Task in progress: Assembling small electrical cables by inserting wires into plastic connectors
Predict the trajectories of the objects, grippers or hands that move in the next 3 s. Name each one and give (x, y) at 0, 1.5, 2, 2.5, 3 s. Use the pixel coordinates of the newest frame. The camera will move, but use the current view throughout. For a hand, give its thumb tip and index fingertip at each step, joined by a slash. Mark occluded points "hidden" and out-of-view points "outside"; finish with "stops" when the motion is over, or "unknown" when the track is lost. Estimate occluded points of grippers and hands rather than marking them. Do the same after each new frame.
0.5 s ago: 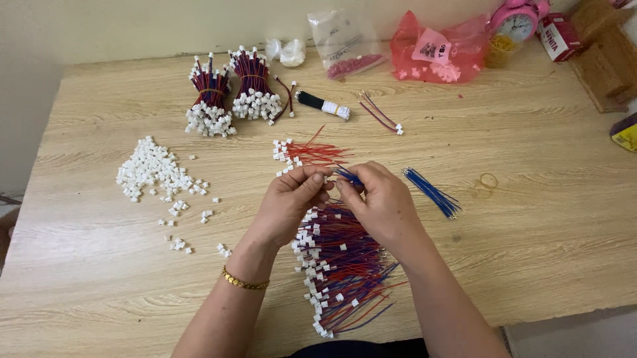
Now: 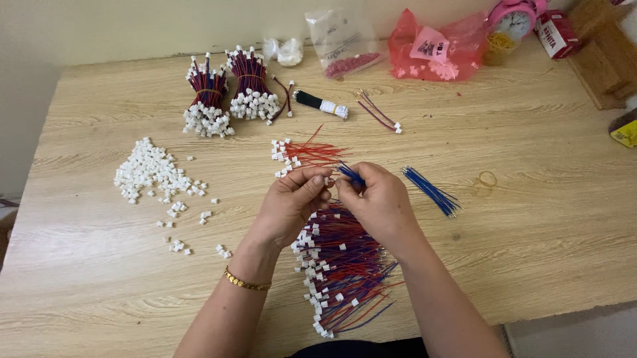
small bunch of blue wires: (351, 175) (377, 153) (339, 173) (336, 182) (350, 178)
red wire with white connector: hidden (307, 176) (307, 173) (330, 194) (333, 195)
left hand: (321, 178)/(328, 172) (290, 184)/(291, 179) (285, 176)/(283, 172) (325, 182)/(327, 175) (323, 184)/(327, 186)
right hand: (339, 182)/(344, 181) (376, 159)/(366, 165) (338, 178)/(334, 180) (338, 187)/(332, 186) (339, 181)/(335, 186)

